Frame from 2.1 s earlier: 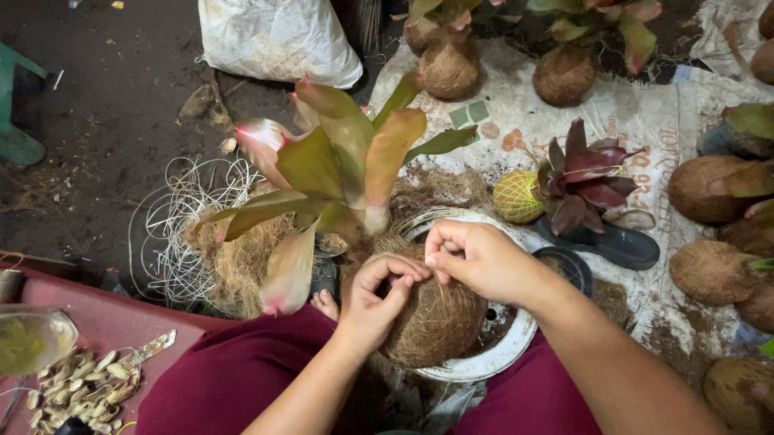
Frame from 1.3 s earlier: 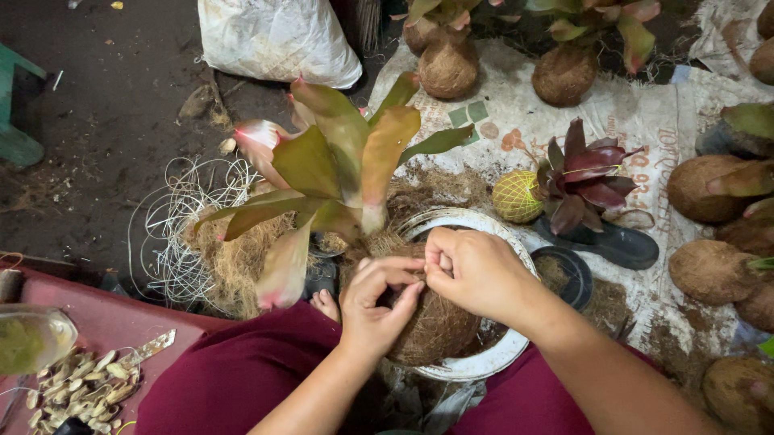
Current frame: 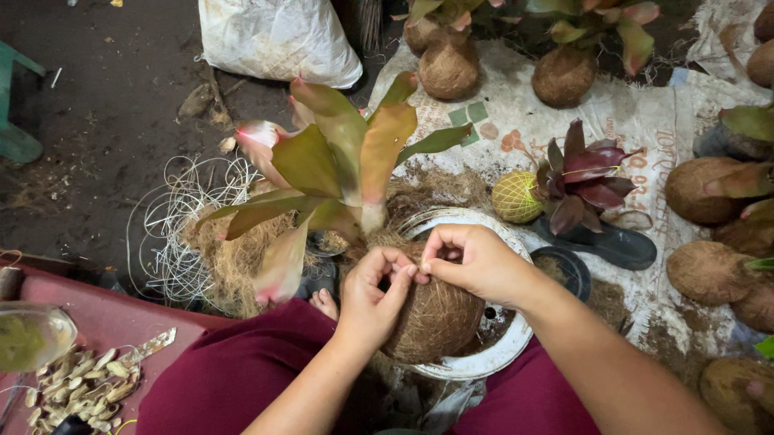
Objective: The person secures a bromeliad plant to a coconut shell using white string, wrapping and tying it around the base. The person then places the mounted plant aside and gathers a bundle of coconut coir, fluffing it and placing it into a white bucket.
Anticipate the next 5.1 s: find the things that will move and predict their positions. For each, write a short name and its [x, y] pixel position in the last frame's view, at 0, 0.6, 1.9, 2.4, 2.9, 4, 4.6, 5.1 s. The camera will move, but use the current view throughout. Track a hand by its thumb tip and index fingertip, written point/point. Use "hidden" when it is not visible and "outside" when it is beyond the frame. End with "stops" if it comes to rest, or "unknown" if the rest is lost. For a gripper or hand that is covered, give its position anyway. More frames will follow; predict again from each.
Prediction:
bromeliad with coir-wrapped ball base: [374, 217] [375, 218] [379, 220] [380, 219] [376, 220] [381, 231] [394, 235] [405, 235]
left hand: [412, 268]/[408, 269] [410, 270]/[404, 265] [404, 286]/[402, 289] [401, 283]/[396, 290] [403, 285]/[397, 289] [363, 273]/[370, 269] [431, 314]/[418, 290] [426, 304]/[422, 300]
right hand: [425, 267]/[428, 267] [429, 267]/[435, 266] [435, 242]/[443, 239] [425, 239]/[429, 243] [415, 249]/[418, 247] [423, 257]/[426, 256] [430, 277]/[435, 278] [436, 284]/[439, 284]

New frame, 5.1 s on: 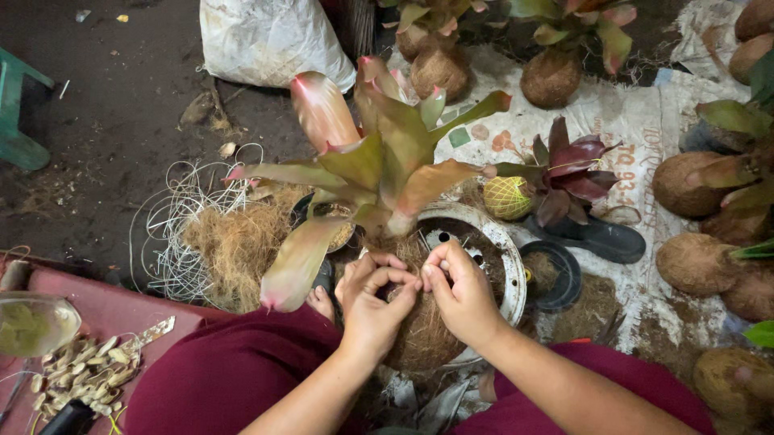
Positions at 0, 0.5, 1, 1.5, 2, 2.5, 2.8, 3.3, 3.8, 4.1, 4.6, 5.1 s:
left hand: [417, 287]/[413, 283] [411, 285]/[409, 285] [412, 286]/[409, 285] [410, 283]/[409, 283] [411, 285]/[410, 284] [412, 289]/[410, 287] [413, 288]/[411, 286] [413, 289]/[409, 289] [403, 280]/[399, 283] [402, 278]/[398, 281] [393, 272]/[393, 273] [391, 270]/[391, 270]
right hand: [427, 269]/[429, 269] [427, 260]/[432, 262] [424, 260]/[426, 262] [425, 254]/[425, 256] [449, 279]/[454, 268] [436, 265]/[437, 265] [434, 268]/[430, 274] [436, 265]/[439, 269] [455, 248]/[455, 255] [462, 246]/[462, 251] [457, 272]/[462, 263] [435, 238]/[442, 237]

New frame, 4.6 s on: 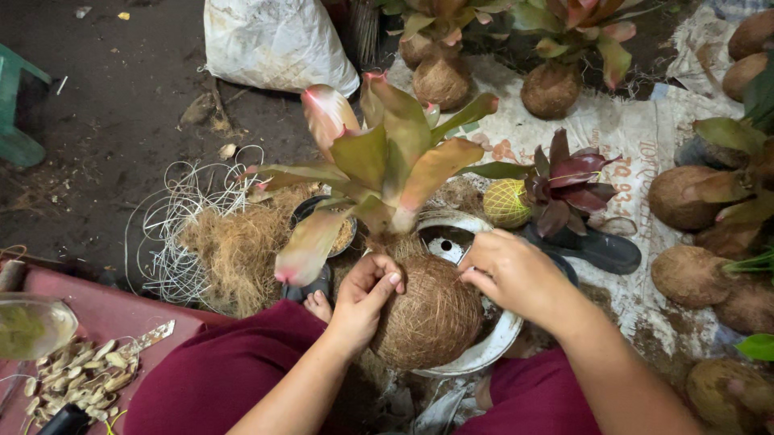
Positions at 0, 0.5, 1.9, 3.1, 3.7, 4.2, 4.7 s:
left hand: [397, 277]/[396, 277] [395, 274]/[394, 275] [404, 280]/[403, 282] [413, 287]/[421, 288] [411, 284]/[416, 258] [411, 289]/[415, 244] [415, 296]/[410, 233]
right hand: [461, 278]/[466, 269] [439, 244]/[447, 243] [439, 244]/[442, 250] [421, 302]/[428, 287] [431, 286]/[427, 280] [426, 294]/[416, 287] [424, 289]/[425, 283]

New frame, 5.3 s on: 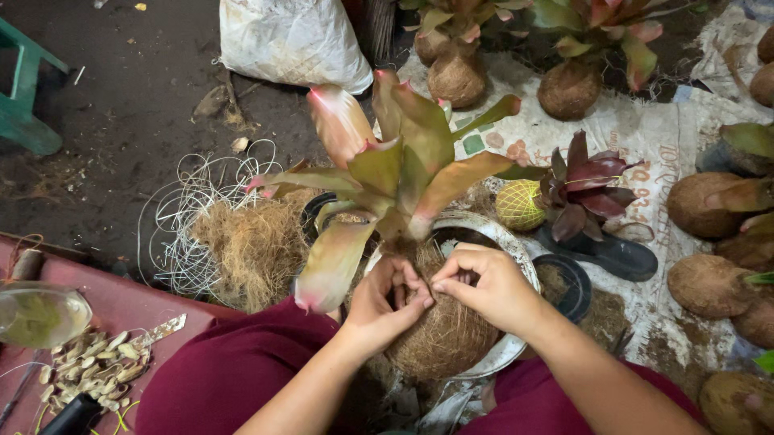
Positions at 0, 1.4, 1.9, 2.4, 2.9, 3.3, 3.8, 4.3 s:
left hand: [427, 300]/[413, 280] [419, 295]/[418, 287] [418, 294]/[420, 286] [426, 290]/[428, 285] [421, 289]/[419, 277] [418, 287]/[415, 279] [417, 285]/[412, 274] [419, 291]/[410, 269]

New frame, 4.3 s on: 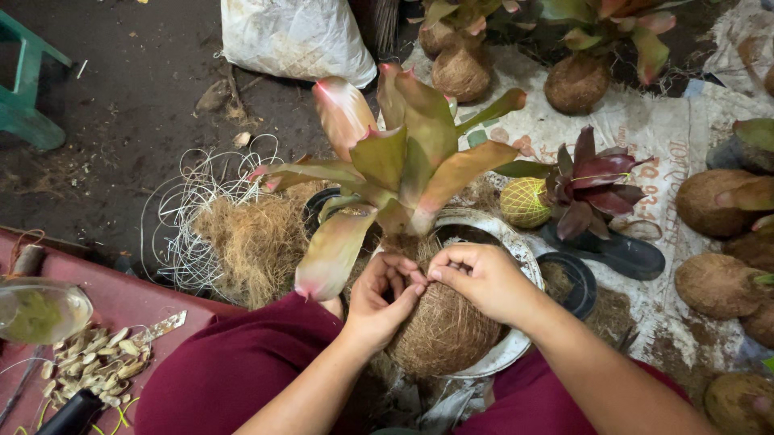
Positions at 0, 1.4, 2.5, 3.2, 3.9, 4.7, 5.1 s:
left hand: [420, 289]/[411, 267] [417, 291]/[415, 282] [413, 282]/[397, 273] [427, 289]/[423, 280] stops

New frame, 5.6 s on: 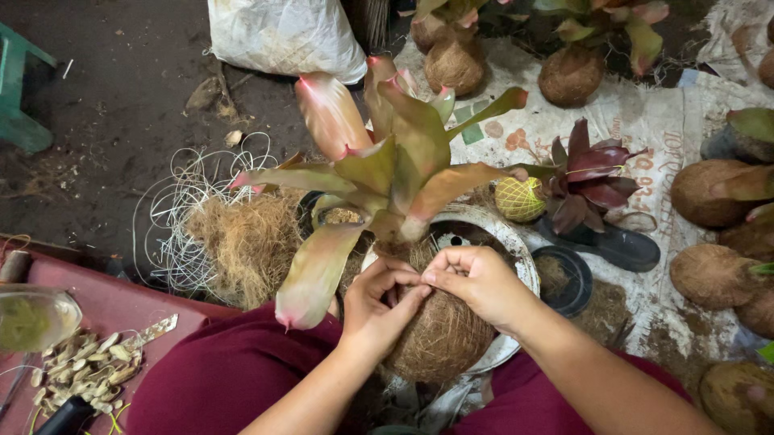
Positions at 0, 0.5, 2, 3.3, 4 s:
left hand: [425, 290]/[420, 279] [421, 295]/[419, 287] [403, 300]/[395, 304] [398, 292]/[393, 292] [400, 280]/[392, 281]
right hand: [428, 278]/[428, 284] [432, 274]/[432, 280] [447, 248]/[452, 248] [446, 231]/[453, 233] [432, 285]/[433, 249]

